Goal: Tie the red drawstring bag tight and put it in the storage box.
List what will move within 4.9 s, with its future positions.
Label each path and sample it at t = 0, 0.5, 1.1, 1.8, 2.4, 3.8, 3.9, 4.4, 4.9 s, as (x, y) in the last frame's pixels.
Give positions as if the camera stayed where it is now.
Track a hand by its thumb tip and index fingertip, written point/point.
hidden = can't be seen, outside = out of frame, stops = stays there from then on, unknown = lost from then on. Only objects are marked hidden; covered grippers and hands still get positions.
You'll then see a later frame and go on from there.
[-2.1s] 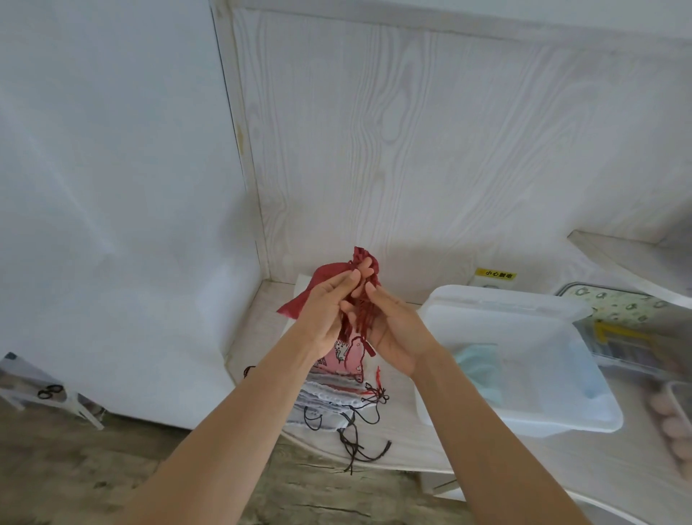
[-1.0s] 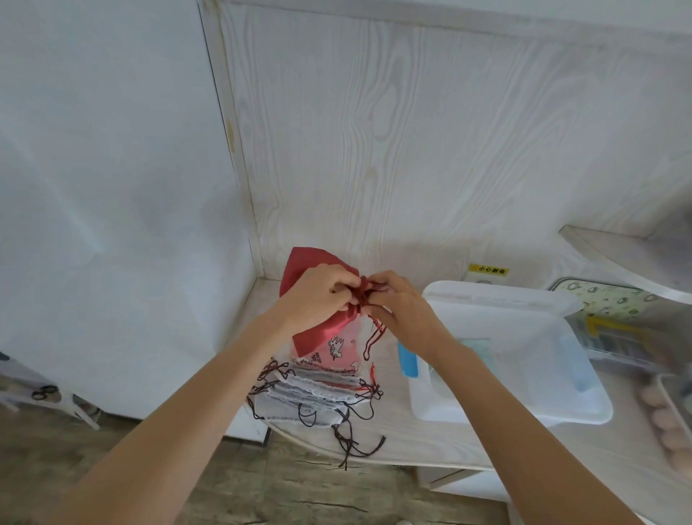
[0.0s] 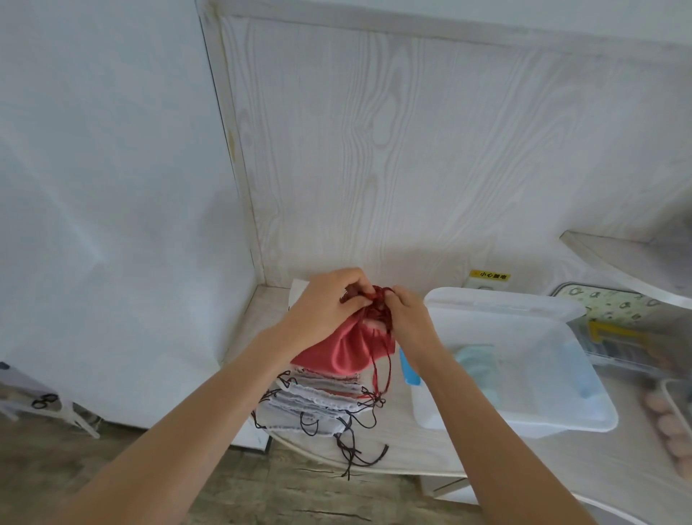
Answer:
red satin drawstring bag: (346, 341) (359, 323) (355, 325) (361, 310) (350, 328) (347, 340) (353, 338) (346, 352) (345, 356)
left hand: (369, 297)/(370, 294) (367, 304)/(366, 309) (362, 288)/(355, 305) (346, 295)/(352, 308) (328, 280)/(315, 308) (333, 279)/(346, 280) (343, 286)/(356, 292) (343, 297)/(357, 308) (350, 304)/(368, 309)
right hand: (384, 291)/(372, 307) (387, 284)/(386, 301) (386, 283)/(383, 298) (395, 285)/(392, 297) (399, 303)/(393, 317) (378, 310)/(371, 320) (380, 305)/(373, 316) (378, 302)/(365, 317) (385, 314)/(381, 314)

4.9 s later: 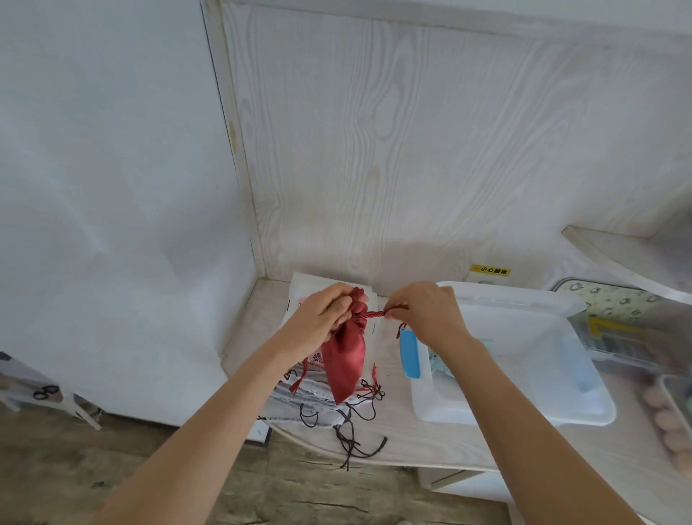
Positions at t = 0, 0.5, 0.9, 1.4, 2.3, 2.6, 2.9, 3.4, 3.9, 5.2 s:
red satin drawstring bag: (345, 349) (360, 349) (351, 359) (339, 361) (344, 367) (348, 368) (350, 354) (365, 323) (360, 310) (350, 275)
left hand: (351, 296)/(369, 302) (357, 303)/(375, 300) (363, 305)/(378, 299) (360, 300)/(351, 298) (380, 315)/(369, 310) (367, 313)/(371, 311) (364, 300)/(375, 301) (365, 267)/(379, 260) (369, 262)/(377, 254) (377, 250)/(374, 238)
right hand: (385, 307)/(381, 307) (384, 286)/(377, 279) (368, 298)/(360, 297) (369, 301)/(357, 317) (371, 297)/(366, 301) (377, 293)/(365, 298) (376, 294)/(364, 293) (369, 284)/(363, 285) (379, 267)/(376, 255) (380, 251)/(376, 246)

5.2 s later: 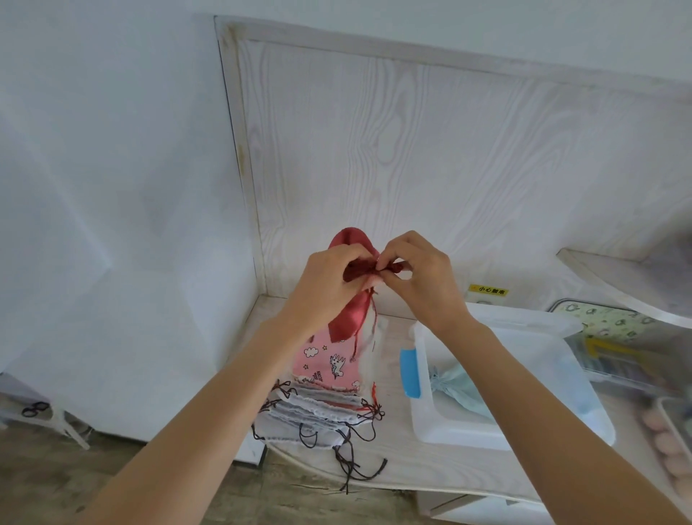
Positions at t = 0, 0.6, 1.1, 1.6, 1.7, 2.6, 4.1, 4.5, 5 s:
red satin drawstring bag: (353, 294) (350, 323) (354, 324) (365, 343) (363, 343) (357, 342) (379, 314) (466, 322) (515, 375)
left hand: (380, 271)/(377, 259) (357, 261)/(368, 273) (358, 262)/(374, 271) (359, 277)/(377, 283) (360, 282)/(376, 282) (350, 292)/(358, 292) (377, 267)/(383, 257) (430, 276)/(433, 292) (489, 363)/(497, 329)
right hand: (382, 271)/(379, 267) (372, 281)/(367, 269) (373, 281)/(369, 274) (377, 281)/(374, 278) (376, 278)/(373, 277) (373, 285)/(373, 274) (379, 290)/(386, 284) (494, 305)/(488, 291) (554, 377)/(534, 351)

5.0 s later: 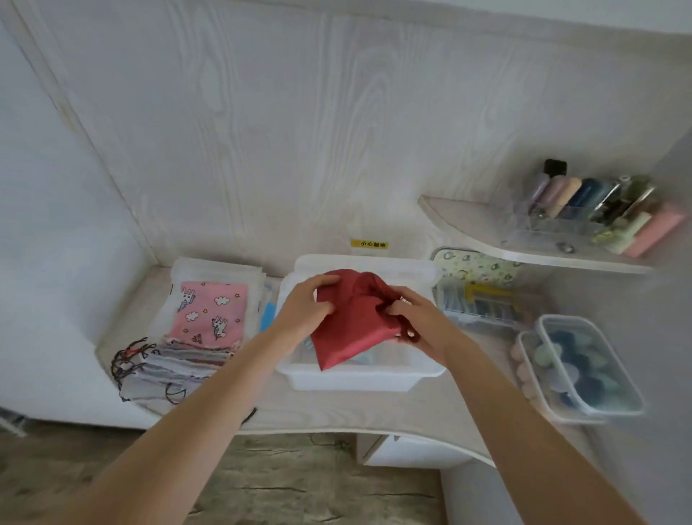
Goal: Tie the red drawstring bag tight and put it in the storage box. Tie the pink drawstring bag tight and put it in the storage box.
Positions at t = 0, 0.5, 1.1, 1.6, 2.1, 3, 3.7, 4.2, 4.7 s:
red satin drawstring bag: (353, 316) (361, 328) (352, 335) (351, 336) (354, 332) (307, 331) stops
pink unicorn drawstring bag: (209, 315) (209, 315) (209, 315) (209, 315) (209, 315) (216, 315) (204, 307) (198, 307) (192, 301)
left hand: (328, 307)/(341, 275) (373, 314)/(375, 282) (318, 314)/(305, 313) (313, 310)/(298, 300) (316, 298)/(315, 301) (173, 341)/(180, 332) (155, 278)/(157, 278) (139, 272)/(144, 268) (115, 276)/(120, 276)
right hand: (384, 315)/(373, 293) (375, 319)/(373, 281) (361, 315)/(362, 301) (381, 318)/(373, 317) (357, 298)/(351, 295) (229, 341)/(227, 343) (213, 291)/(210, 295) (216, 299)/(220, 301) (218, 278)/(213, 275)

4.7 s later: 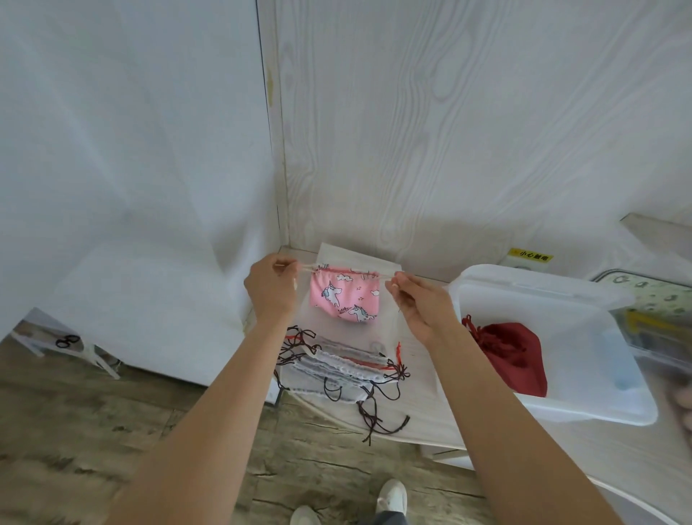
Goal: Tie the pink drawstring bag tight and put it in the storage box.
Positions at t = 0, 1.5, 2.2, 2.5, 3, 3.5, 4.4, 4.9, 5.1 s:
pink unicorn drawstring bag: (345, 294) (360, 311) (354, 320) (355, 320) (354, 324) (355, 326) (353, 325) stops
left hand: (293, 264)/(296, 264) (346, 286)/(349, 306) (360, 289)/(371, 297) (364, 284)/(368, 302) (345, 300)/(360, 297) (355, 298)/(341, 305) (335, 285)/(335, 301) (345, 295)/(348, 307) (350, 290)/(352, 296)
right hand: (397, 280)/(395, 277) (378, 291)/(376, 315) (355, 314)/(348, 326) (360, 321)/(354, 297) (360, 318)/(353, 315) (365, 306)/(361, 319) (378, 297)/(374, 300) (359, 284)/(350, 287) (367, 289)/(362, 278)

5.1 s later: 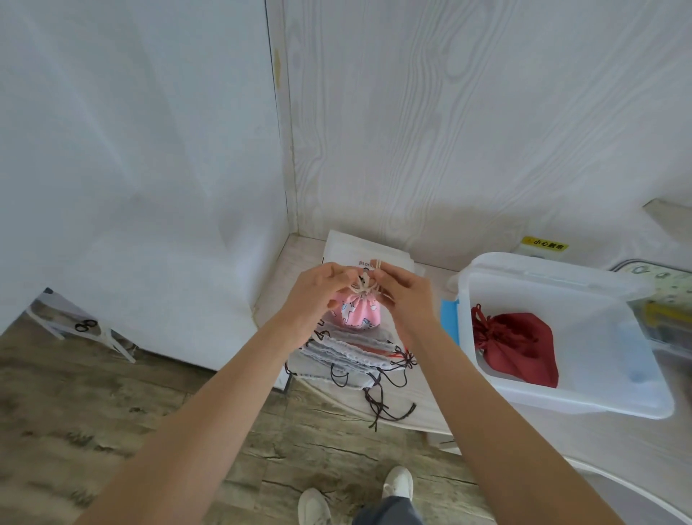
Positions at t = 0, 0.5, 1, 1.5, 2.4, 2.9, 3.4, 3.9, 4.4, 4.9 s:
pink unicorn drawstring bag: (359, 307) (363, 313) (364, 316) (363, 317) (366, 316) (364, 313) (362, 310) (375, 291) (513, 307) (572, 324)
left hand: (357, 276)/(359, 282) (361, 281)/(372, 265) (370, 281)/(374, 273) (369, 285)/(355, 270) (364, 280)/(370, 278) (360, 276)/(360, 285) (345, 285)/(339, 278) (363, 264)/(346, 249) (565, 246)/(550, 232) (530, 283)/(524, 298)
right hand: (375, 276)/(370, 265) (377, 273)/(376, 272) (365, 284)/(362, 293) (382, 277)/(371, 277) (378, 303)/(376, 283) (371, 286)/(371, 285) (383, 281)/(386, 286) (384, 263)/(385, 255) (519, 273)/(534, 256) (601, 311)/(599, 307)

